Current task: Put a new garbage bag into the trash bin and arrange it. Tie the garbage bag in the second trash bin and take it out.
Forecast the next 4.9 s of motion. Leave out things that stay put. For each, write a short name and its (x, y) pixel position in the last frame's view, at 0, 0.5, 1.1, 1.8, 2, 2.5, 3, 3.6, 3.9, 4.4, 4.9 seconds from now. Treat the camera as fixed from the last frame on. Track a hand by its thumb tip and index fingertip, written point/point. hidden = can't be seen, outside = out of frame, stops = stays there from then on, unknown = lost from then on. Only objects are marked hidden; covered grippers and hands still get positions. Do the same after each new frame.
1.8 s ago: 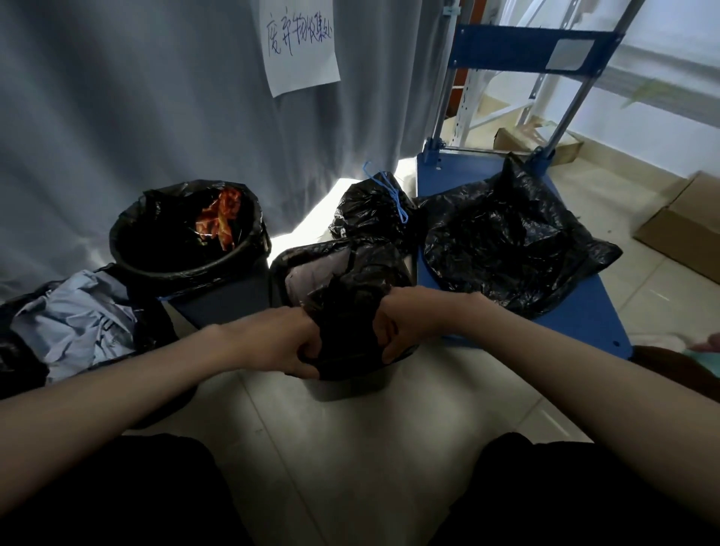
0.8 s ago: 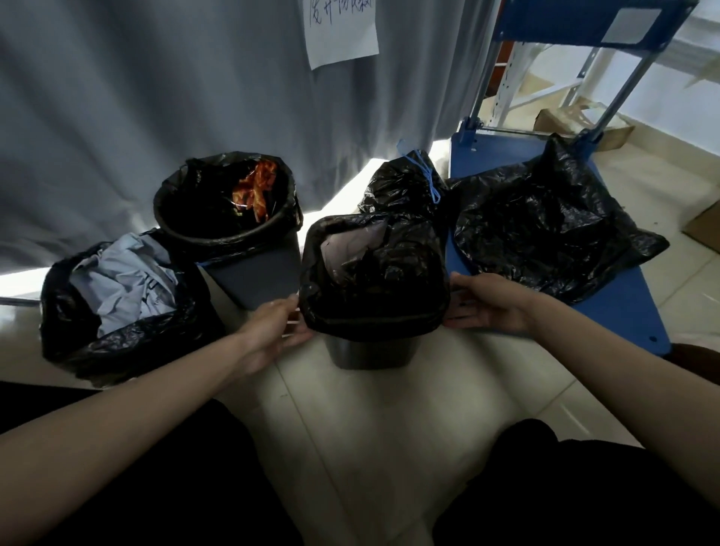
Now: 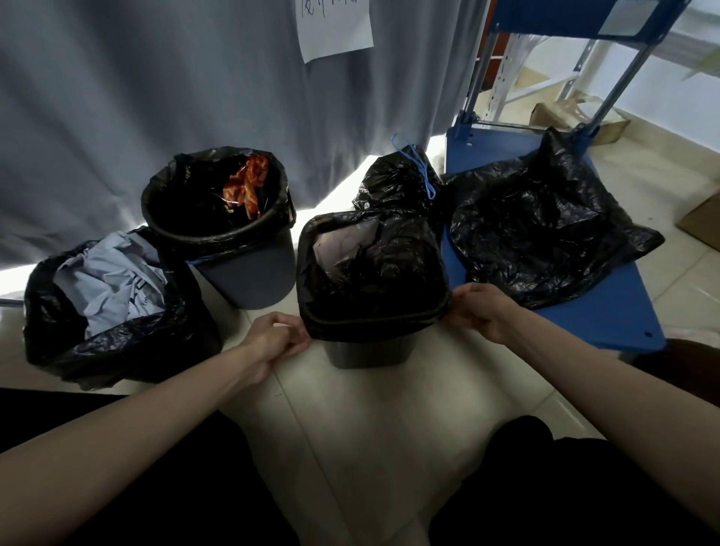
square translucent trash bin: (370, 311) (371, 308) (375, 309) (324, 337) (341, 329) (371, 288) (375, 281) (374, 259) (360, 258) (286, 193) (201, 185)
new black garbage bag: (371, 274) (371, 273) (375, 275) (323, 294) (341, 286) (377, 254) (380, 247) (380, 214) (359, 213) (287, 176) (203, 180)
round gray trash bin: (229, 229) (229, 229) (229, 229) (229, 229) (229, 229) (228, 224) (233, 228) (248, 277) (251, 306) (252, 303) (255, 290)
black drawstring bag with orange waste: (216, 197) (216, 197) (216, 197) (216, 197) (216, 197) (217, 194) (219, 198) (236, 242) (239, 278) (241, 279) (246, 274)
left hand: (297, 337)/(299, 325) (311, 271)/(313, 279) (314, 286)/(305, 275) (249, 303)/(241, 315) (257, 276)/(255, 295) (249, 222)/(261, 230) (239, 229)/(246, 233) (235, 294)/(244, 300) (236, 337)/(243, 343) (237, 345)/(248, 352) (229, 338)/(243, 346)
right hand: (452, 302)/(448, 297) (429, 273)/(430, 273) (434, 266)/(438, 258) (380, 272)/(387, 262) (393, 267)/(401, 257) (433, 255)/(443, 249) (436, 250)/(446, 245) (401, 243)/(423, 234) (375, 236)/(400, 229) (315, 212)/(331, 201) (250, 197)/(251, 196)

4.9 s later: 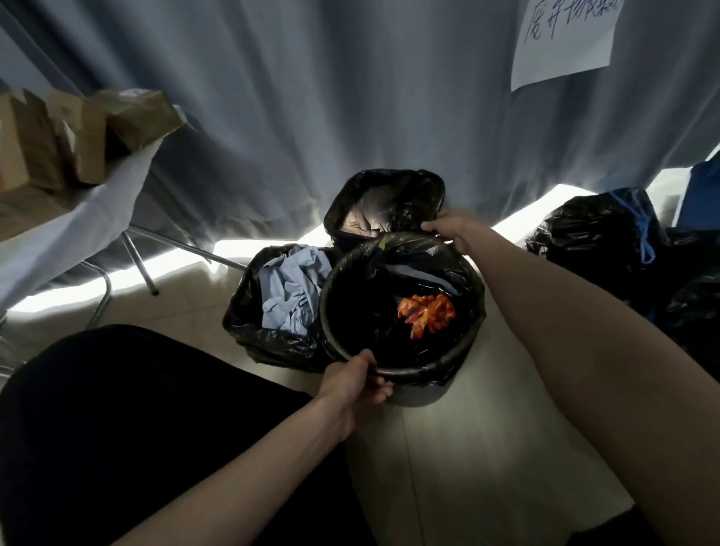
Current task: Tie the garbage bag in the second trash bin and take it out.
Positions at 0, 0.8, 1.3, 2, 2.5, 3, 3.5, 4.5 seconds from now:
square translucent trash bin: (385, 216) (393, 240) stops
round gray trash bin: (405, 320) (507, 329) (525, 328) stops
black drawstring bag with orange waste: (402, 305) (516, 308) (536, 307) (538, 311) (540, 303) (540, 301) stops
left hand: (373, 360)/(382, 372) (442, 317)/(444, 333) (452, 306)/(459, 318) (465, 340)/(469, 333) (447, 299)/(437, 301) (447, 279)/(452, 279) (457, 252)/(456, 259) (482, 232)/(473, 225)
right hand: (421, 225)/(422, 223) (614, 283)/(623, 296) (643, 351)/(629, 351) (626, 367)/(605, 363) (648, 342)/(659, 348) (650, 326)/(665, 334) (652, 299)/(643, 302) (645, 259)/(649, 249)

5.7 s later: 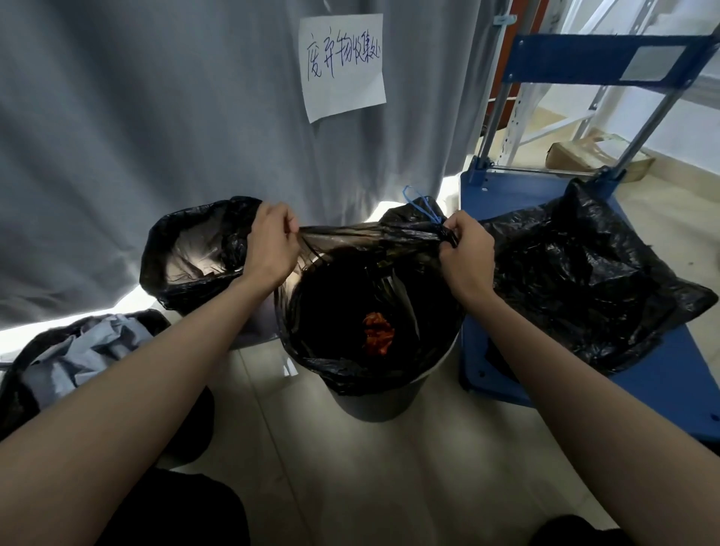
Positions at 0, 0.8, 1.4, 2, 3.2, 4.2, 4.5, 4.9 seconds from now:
left hand: (286, 235)/(295, 228) (309, 290)/(283, 298) (281, 296)/(267, 296) (300, 257)/(291, 257) (300, 215)/(294, 189) (309, 284)/(320, 293) (336, 276)/(352, 235) (343, 270)/(352, 262)
right hand: (452, 248)/(448, 239) (440, 293)/(467, 275) (472, 285)/(470, 282) (441, 254)/(443, 252) (299, 243)/(310, 228) (383, 195)/(379, 197) (374, 203)/(368, 207) (360, 205)/(353, 208)

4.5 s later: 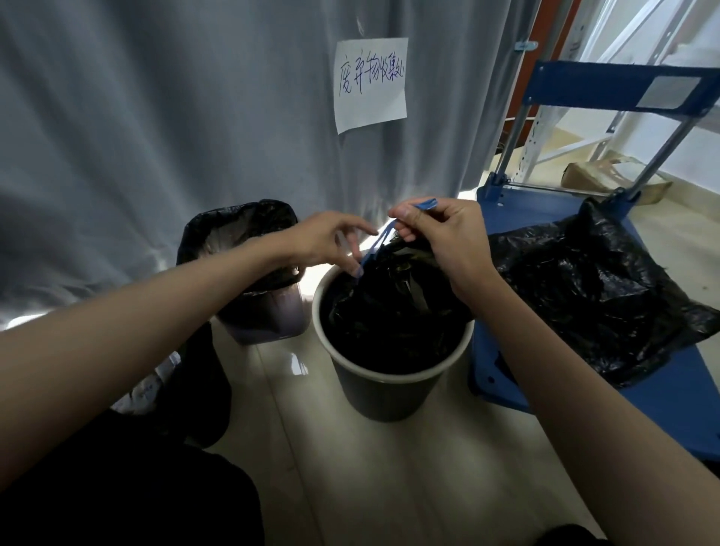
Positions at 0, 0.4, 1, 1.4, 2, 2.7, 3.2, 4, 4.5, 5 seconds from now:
left hand: (360, 275)/(376, 239) (367, 270)/(376, 264) (420, 222)/(413, 236) (443, 233)/(423, 238) (456, 291)/(434, 283) (441, 280)/(434, 265) (442, 257)/(436, 258) (387, 218)/(387, 220) (371, 196)/(374, 198) (332, 152)/(332, 153)
right hand: (401, 210)/(395, 213) (389, 211)/(382, 213) (420, 217)/(414, 216) (473, 217)/(473, 233) (461, 277)/(469, 274) (455, 262)/(449, 244) (449, 258)/(448, 241) (421, 264)/(414, 253) (387, 290)/(409, 264) (422, 312)/(421, 291)

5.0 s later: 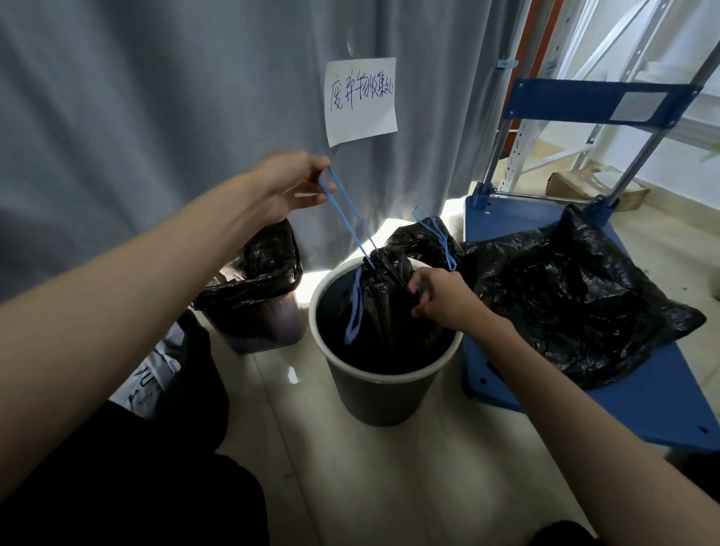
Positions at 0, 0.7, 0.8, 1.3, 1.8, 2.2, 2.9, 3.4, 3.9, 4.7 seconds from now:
left hand: (327, 165)/(326, 166) (334, 151)/(327, 161) (326, 152)/(322, 162) (351, 145)/(345, 157) (332, 141)/(330, 151) (354, 128)/(348, 138) (363, 292)/(348, 297) (347, 260)/(338, 262) (364, 250)/(356, 251) (374, 270)/(364, 269)
right hand: (415, 315)/(414, 295) (387, 285)/(394, 282) (391, 288)/(401, 283) (393, 261)/(393, 259) (418, 274)/(414, 279) (349, 268)/(352, 240) (387, 248)/(379, 247) (370, 260)/(372, 256) (348, 273)/(352, 275) (381, 245)/(375, 259)

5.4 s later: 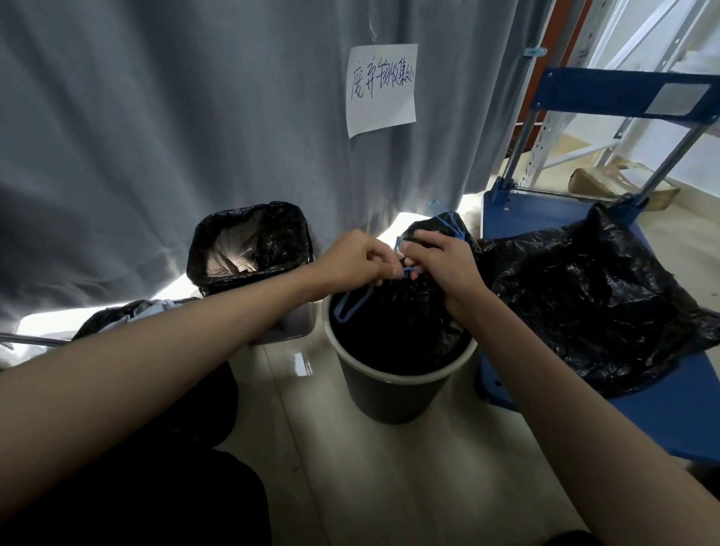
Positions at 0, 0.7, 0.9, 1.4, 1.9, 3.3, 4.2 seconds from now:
left hand: (397, 271)/(398, 274) (378, 262)/(380, 267) (376, 261)/(378, 269) (384, 253)/(384, 262) (373, 253)/(380, 260) (379, 259)/(373, 261) (346, 274)/(347, 271)
right hand: (402, 248)/(408, 239) (378, 273)/(389, 270) (383, 270)/(386, 271) (402, 252)/(408, 261) (374, 266)/(401, 276) (421, 252)/(421, 268) (387, 250)/(379, 263)

